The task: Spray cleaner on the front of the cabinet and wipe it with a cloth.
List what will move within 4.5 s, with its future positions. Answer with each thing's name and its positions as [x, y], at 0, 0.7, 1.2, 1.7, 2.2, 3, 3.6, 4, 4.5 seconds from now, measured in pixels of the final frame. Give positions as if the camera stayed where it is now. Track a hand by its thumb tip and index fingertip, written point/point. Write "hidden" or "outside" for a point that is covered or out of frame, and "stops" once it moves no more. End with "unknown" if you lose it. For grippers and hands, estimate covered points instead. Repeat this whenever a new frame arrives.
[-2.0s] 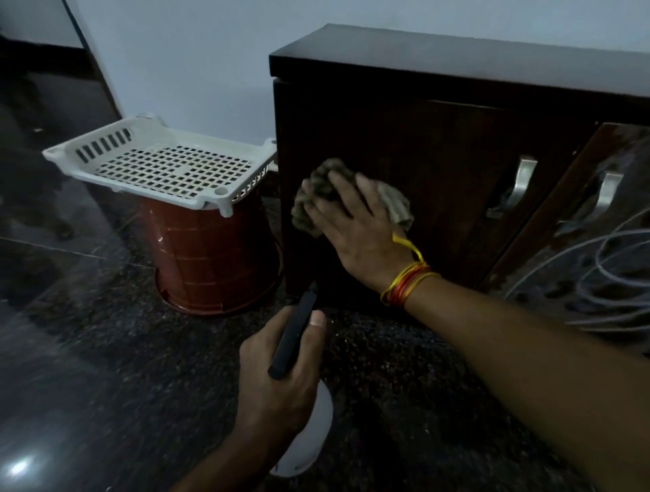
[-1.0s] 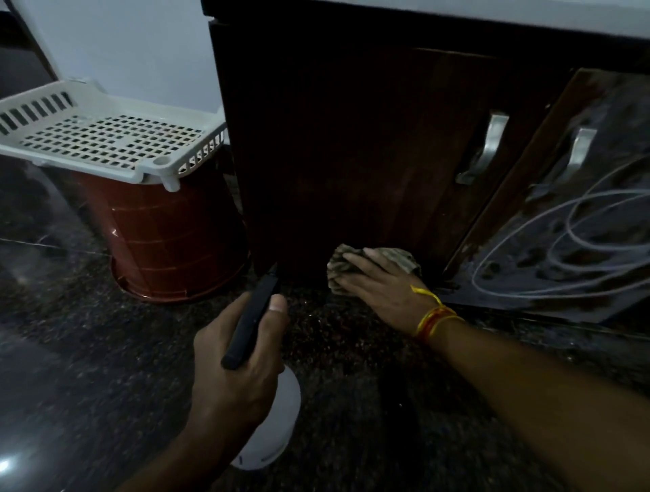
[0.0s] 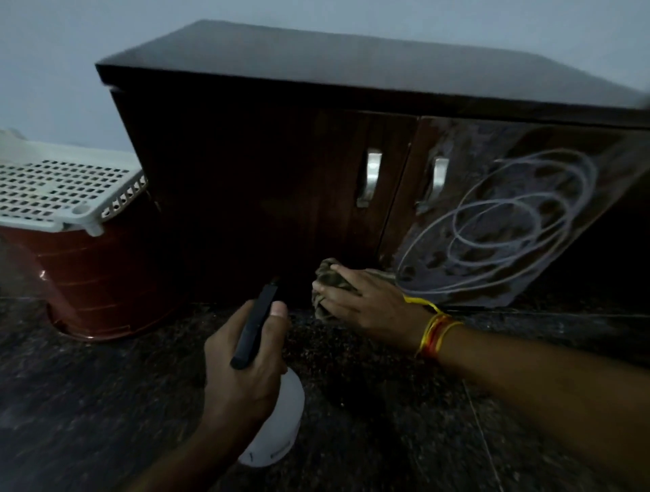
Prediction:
white spray bottle with black trigger: [283, 412] [442, 387] [489, 366] [520, 379] [548, 407] [404, 463] outside [517, 426] [471, 363]
olive-green cloth: [337, 282] [475, 280] [551, 252] [597, 237] [636, 266] [612, 278] [600, 277] [609, 235] [505, 146]
left hand: [287, 305]/[293, 325] [435, 271]/[432, 293] [498, 234]/[476, 276] [544, 244]/[505, 284] [581, 281]/[557, 322] [434, 336]/[428, 374] [497, 380]/[464, 410] [537, 321]/[508, 338] [467, 286]/[471, 286]
right hand: [336, 301]/[326, 293] [495, 308]/[485, 262] [567, 276]/[580, 234] [608, 254]/[634, 213] outside [627, 294]/[649, 251] [618, 294]/[638, 254] [618, 248]/[646, 213] [464, 167]/[495, 127]

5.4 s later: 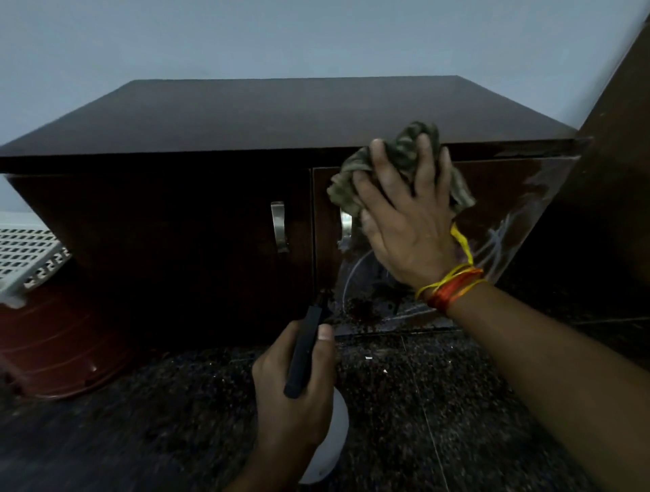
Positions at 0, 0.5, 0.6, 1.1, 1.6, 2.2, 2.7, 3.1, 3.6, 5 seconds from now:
white spray bottle with black trigger: [333, 431] [335, 429] [334, 424] [354, 404] [391, 387] [408, 378] [400, 374] [389, 377] [374, 380] [320, 398]
olive-green cloth: [396, 167] [417, 172] [396, 171] [443, 174] [514, 174] [521, 196] [509, 205] [487, 216] [426, 231] [387, 249]
left hand: [337, 340]/[349, 339] [345, 340]/[348, 333] [338, 335]/[347, 331] [346, 311]/[360, 317] [381, 298]/[366, 297] [405, 295]/[374, 279] [394, 287]/[373, 284] [380, 295]/[366, 294] [362, 297]/[356, 302] [309, 299]/[314, 317]
right hand: [367, 202]/[359, 163] [388, 204]/[379, 164] [368, 204]/[356, 163] [411, 206]/[429, 160] [471, 190]/[511, 149] [491, 214]/[519, 184] [485, 219]/[519, 187] [458, 226]/[492, 200] [395, 250]/[412, 218] [357, 273]/[358, 240]

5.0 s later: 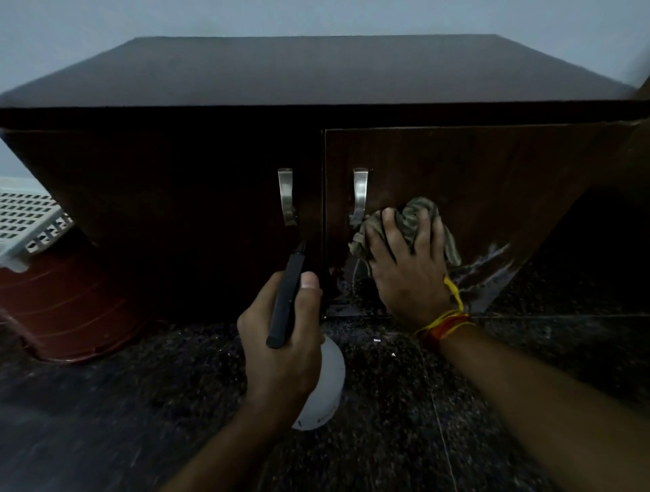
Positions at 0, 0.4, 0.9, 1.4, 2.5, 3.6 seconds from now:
white spray bottle with black trigger: [326, 381] [308, 381] [290, 386] [276, 380] [293, 378] [324, 380]
olive-green cloth: [404, 227] [384, 240] [363, 267] [360, 276] [368, 306] [402, 276]
left hand: [318, 274]/[323, 295] [296, 278]/[312, 296] [282, 294]/[294, 307] [266, 290]/[281, 305] [287, 291]/[296, 299] [309, 297]/[317, 290]
right hand: [371, 252]/[374, 215] [352, 265]/[363, 234] [337, 284]/[351, 256] [339, 293]/[346, 266] [367, 321]/[354, 312] [382, 289]/[400, 265]

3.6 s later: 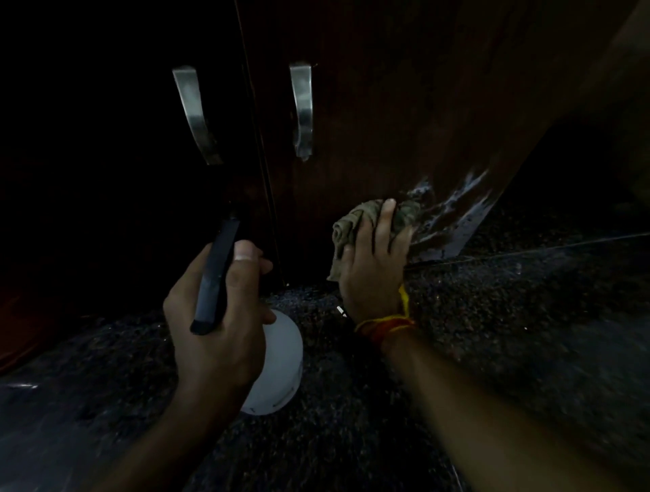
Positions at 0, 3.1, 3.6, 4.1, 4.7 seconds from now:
white spray bottle with black trigger: [278, 360] hidden [225, 400] [168, 421] [162, 438]
olive-green cloth: [370, 223] hidden [357, 208] [322, 120] [322, 102]

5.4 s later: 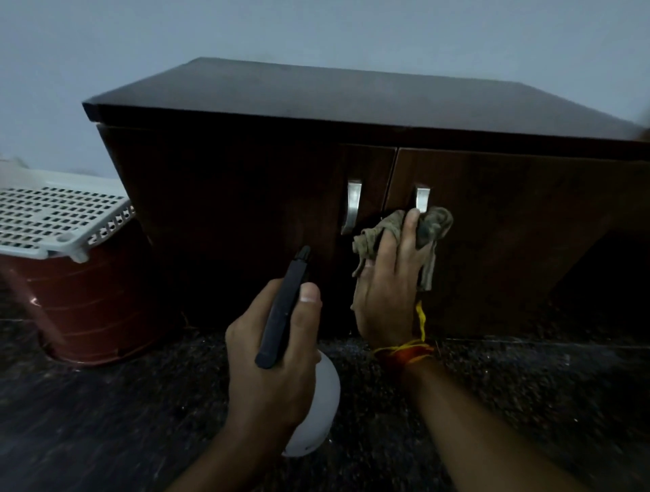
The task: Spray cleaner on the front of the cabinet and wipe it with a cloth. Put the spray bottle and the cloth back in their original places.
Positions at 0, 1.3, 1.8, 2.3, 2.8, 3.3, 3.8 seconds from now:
white spray bottle with black trigger: [321, 401] [293, 379] [281, 229] outside outside outside outside
olive-green cloth: [400, 233] [348, 257] [380, 253] [466, 49] outside outside outside
left hand: [313, 291]/[325, 306] [290, 245]/[302, 260] [260, 74]/[270, 87] outside outside outside outside
right hand: [373, 256]/[383, 225] [359, 295]/[327, 257] [387, 239]/[365, 209] [479, 13]/[457, 2] outside outside outside

